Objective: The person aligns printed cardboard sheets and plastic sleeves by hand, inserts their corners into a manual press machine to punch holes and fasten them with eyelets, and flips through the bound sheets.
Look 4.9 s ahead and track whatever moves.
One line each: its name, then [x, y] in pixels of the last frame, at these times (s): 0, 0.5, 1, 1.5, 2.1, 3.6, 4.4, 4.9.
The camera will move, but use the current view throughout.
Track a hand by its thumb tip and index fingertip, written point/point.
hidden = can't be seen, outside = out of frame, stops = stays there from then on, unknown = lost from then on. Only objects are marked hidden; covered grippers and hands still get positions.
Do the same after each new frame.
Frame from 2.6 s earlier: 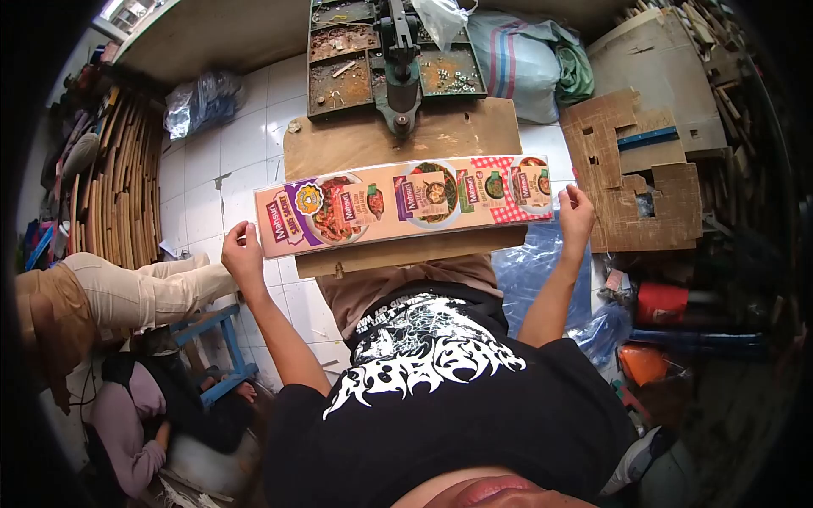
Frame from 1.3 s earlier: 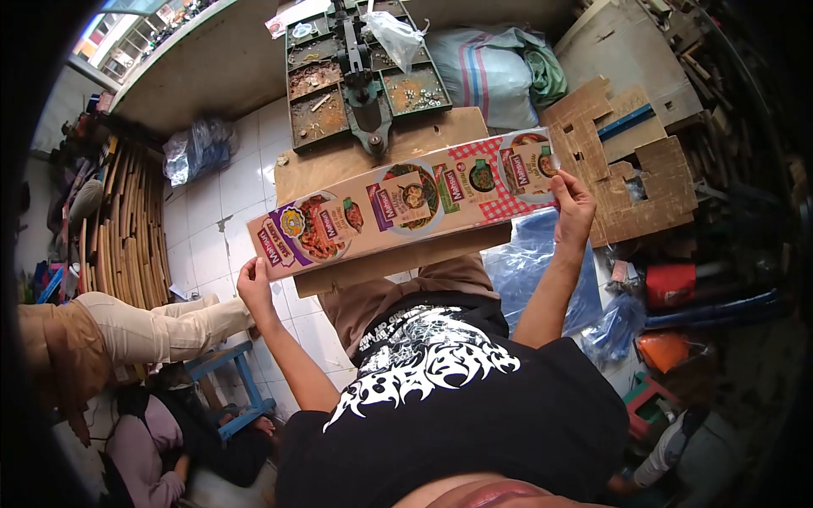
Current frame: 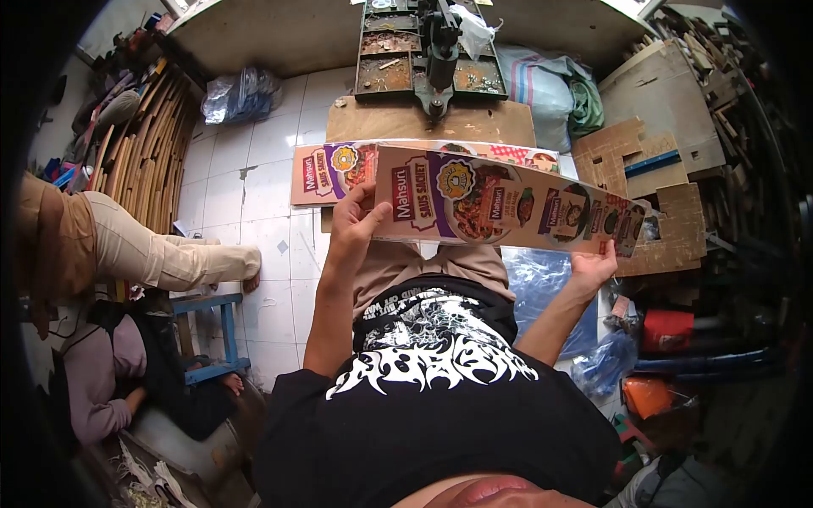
printed Mahsuri cardboard sheet in plastic sleeve: [518, 201] [514, 224] [499, 260] [487, 193] [460, 157] [461, 153] [475, 169] [473, 169]
left hand: [388, 205]/[389, 185] [399, 194]/[405, 179] [465, 184]/[475, 182] [424, 95]/[437, 108] [414, 103]/[422, 108] stops
right hand: [611, 239]/[608, 226] [659, 256]/[679, 266] [514, 248]/[476, 237] [494, 167]/[501, 140] [473, 145]/[475, 119] stops

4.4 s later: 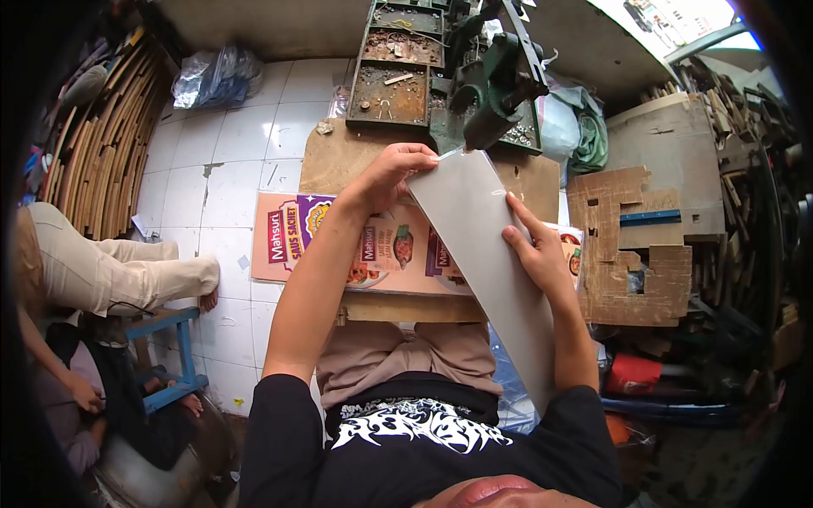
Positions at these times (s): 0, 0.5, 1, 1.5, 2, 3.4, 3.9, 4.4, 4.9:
printed Mahsuri cardboard sheet in plastic sleeve: [493, 260] [490, 258] [490, 275] [493, 293] [496, 286] [489, 296] [493, 293] [494, 306] [501, 343]
left hand: [437, 159]/[437, 164] [436, 162]/[436, 167] [439, 160]/[438, 164] [431, 214]/[433, 206] [430, 220]/[430, 211] [430, 221]/[433, 212] [430, 220]/[433, 209] [434, 224]/[438, 218] [399, 261]/[404, 253]
right hand: [507, 230]/[512, 194] [504, 233]/[511, 197] [510, 244]/[521, 206] [521, 251]/[519, 228] [507, 126]/[501, 124] [488, 153]/[480, 141] [501, 245]/[502, 210] [501, 253]/[513, 223] [492, 309]/[508, 276]

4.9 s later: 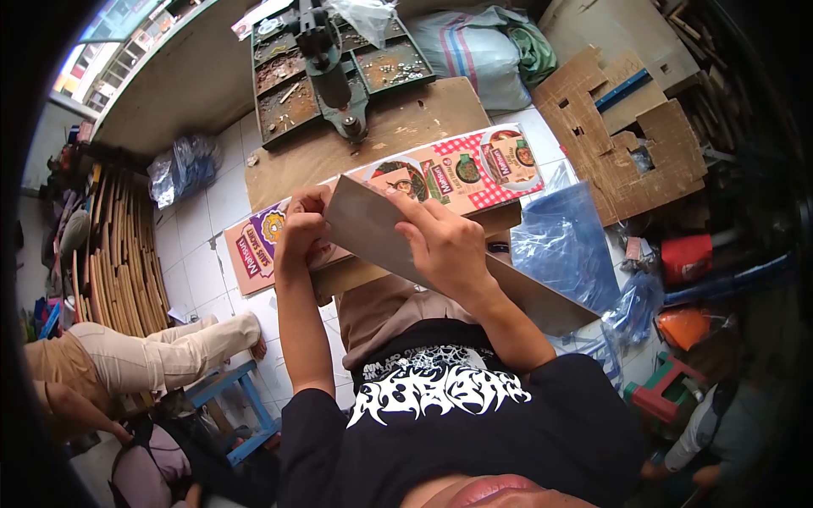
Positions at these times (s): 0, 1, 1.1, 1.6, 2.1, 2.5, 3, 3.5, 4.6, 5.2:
printed Mahsuri cardboard sheet in plastic sleeve: [445, 260] [437, 226] [442, 218] [434, 181] [427, 181] stops
left hand: [320, 227]/[323, 219] [339, 190]/[346, 187] [335, 176]/[343, 178] [326, 129]/[336, 135] stops
right hand: [404, 229]/[393, 190] [422, 178]/[421, 151] [425, 162]/[422, 136] [409, 123]/[409, 101] [413, 124]/[415, 102] [412, 122]/[412, 99] stops

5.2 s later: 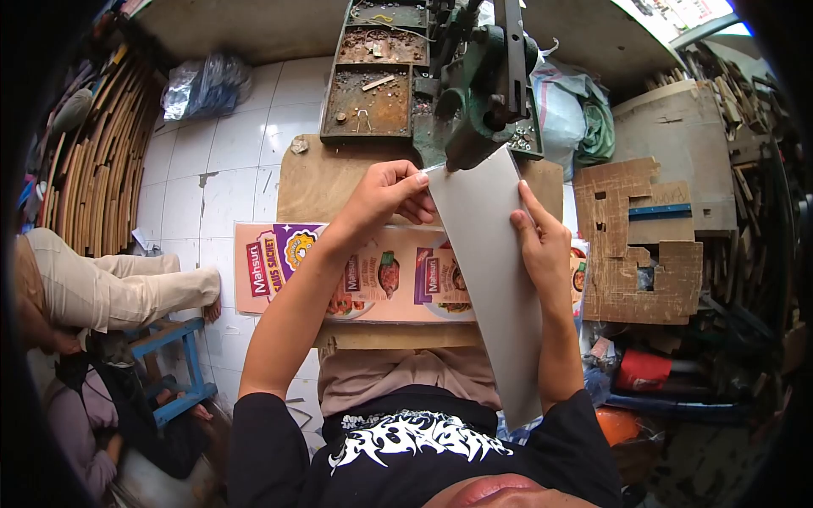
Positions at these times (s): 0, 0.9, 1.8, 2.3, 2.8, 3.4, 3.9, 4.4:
printed Mahsuri cardboard sheet in plastic sleeve: [498, 274] [560, 348] [431, 380] [407, 367] [403, 360] [400, 347] [409, 344] [409, 344]
left hand: [426, 174]/[426, 190] [417, 163]/[429, 200] [299, 360]/[308, 348] [239, 366]/[246, 353] [251, 374]/[257, 365] [251, 360]/[256, 352] [224, 367]/[224, 350] [317, 419]/[314, 399]
right hand: [515, 211]/[524, 184] [554, 294]/[491, 302] [547, 332]/[524, 318] [597, 332]/[570, 327] [554, 328]/[555, 313] [555, 321]/[556, 310] [618, 364]/[609, 358] outside

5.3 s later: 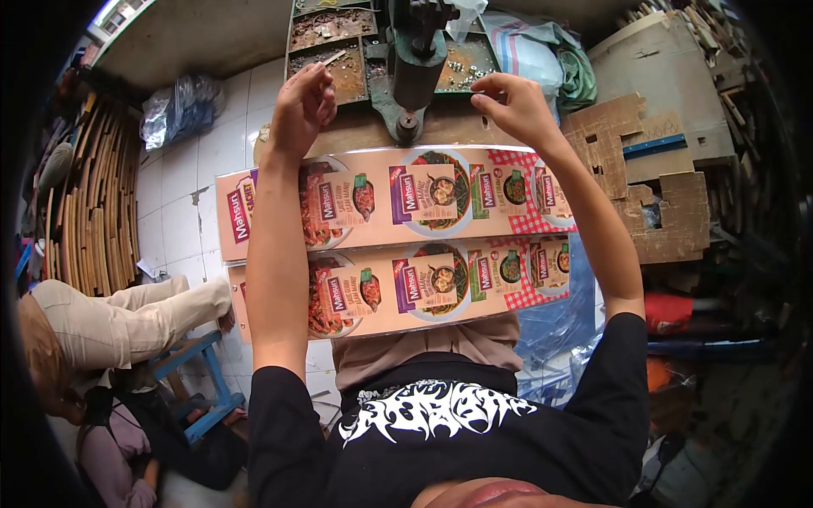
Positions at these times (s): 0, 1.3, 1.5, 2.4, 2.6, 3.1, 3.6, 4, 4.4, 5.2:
printed Mahsuri cardboard sheet in plastic sleeve: [396, 196] [396, 196] [396, 196] [404, 192] [407, 193] [407, 191] [424, 194] [437, 173] [421, 244] [461, 239]
left hand: [316, 67]/[325, 79] [333, 70]/[341, 83] [318, 126]/[314, 113] [227, 215]/[218, 207] [228, 217]/[216, 208] [228, 215]/[216, 207] [191, 214]/[176, 196] [155, 181]/[162, 144] [241, 231]/[223, 214] [377, 179]/[370, 154]
right hand: [475, 97]/[474, 89] [416, 125]/[418, 113] [494, 152]/[496, 131] [575, 188]/[578, 180] [572, 196]/[582, 183] [578, 179]/[576, 177] [642, 212]/[639, 193] [643, 236]/[645, 223] [667, 300]/[646, 305] [514, 268]/[519, 228]

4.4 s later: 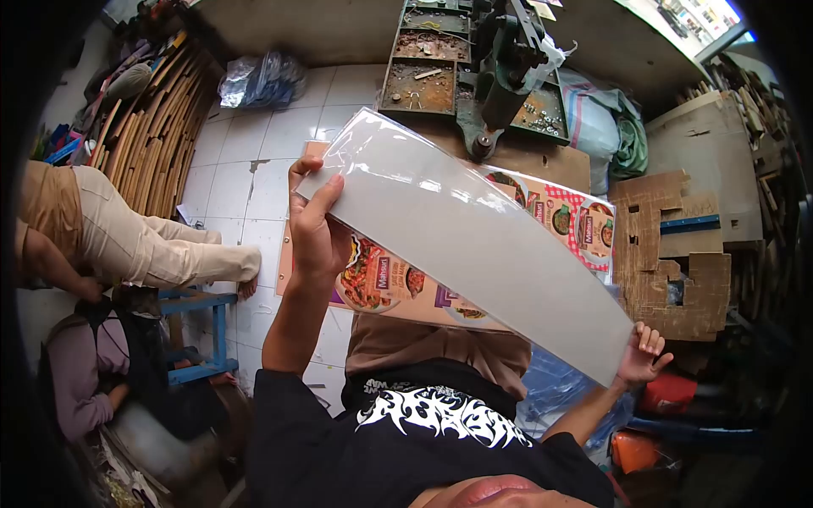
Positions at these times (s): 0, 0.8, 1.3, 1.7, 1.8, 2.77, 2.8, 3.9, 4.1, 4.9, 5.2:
printed Mahsuri cardboard sheet in plastic sleeve: [476, 244] [508, 246] [505, 221] [502, 220] [503, 220] [502, 222] [503, 223] [505, 228] stops
left hand: [334, 180]/[321, 162] [454, 181]/[449, 162] [448, 176]/[452, 163] [447, 177]/[451, 162] [447, 178]/[452, 163] [441, 170]/[452, 168] [440, 170]/[453, 170] [438, 168]/[457, 173] [438, 166]/[456, 173] [443, 179]/[456, 178] [440, 177]/[454, 176]
right hand: [674, 355]/[654, 356] [545, 292]/[558, 259] [547, 268]/[559, 239] [547, 270]/[559, 240] [547, 270]/[559, 240] [547, 270]/[559, 240] [547, 270]/[559, 239] [548, 267]/[558, 237] [548, 268]/[558, 239] [561, 138]/[561, 132] [543, 110]/[542, 106]

